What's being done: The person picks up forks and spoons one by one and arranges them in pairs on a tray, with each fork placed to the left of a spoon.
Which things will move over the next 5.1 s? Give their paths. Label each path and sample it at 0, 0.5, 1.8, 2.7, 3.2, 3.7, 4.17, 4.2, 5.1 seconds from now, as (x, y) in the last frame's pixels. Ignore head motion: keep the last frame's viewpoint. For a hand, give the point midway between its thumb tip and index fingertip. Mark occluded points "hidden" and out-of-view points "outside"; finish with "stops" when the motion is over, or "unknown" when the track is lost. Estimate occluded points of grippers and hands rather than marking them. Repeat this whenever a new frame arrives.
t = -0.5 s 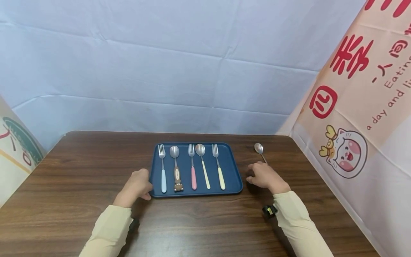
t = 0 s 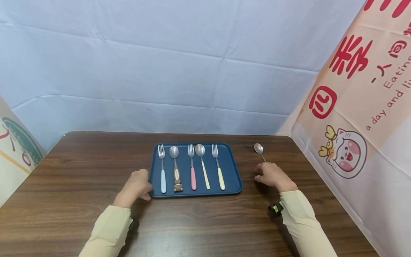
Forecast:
long all-metal spoon: (266, 162) (266, 162) (266, 163) (265, 163) (267, 163) (268, 160) (270, 158) (270, 158) (256, 161)
right hand: (260, 174) (267, 172) (279, 174) (277, 178) (281, 178) (283, 176) (284, 173) (284, 173) (268, 175)

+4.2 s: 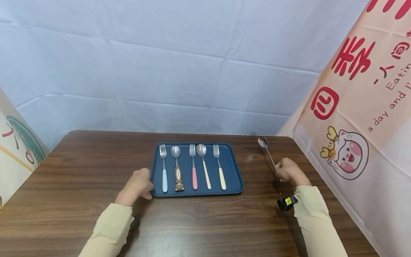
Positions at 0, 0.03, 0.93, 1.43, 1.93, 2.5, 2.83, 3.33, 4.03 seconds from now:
long all-metal spoon: (271, 158) (271, 158) (258, 161) (248, 163) (243, 163) (235, 165) (232, 166) stops
right hand: (285, 173) (285, 173) (269, 175) (259, 176) (252, 176) (245, 177) (244, 179) (241, 179) (238, 178)

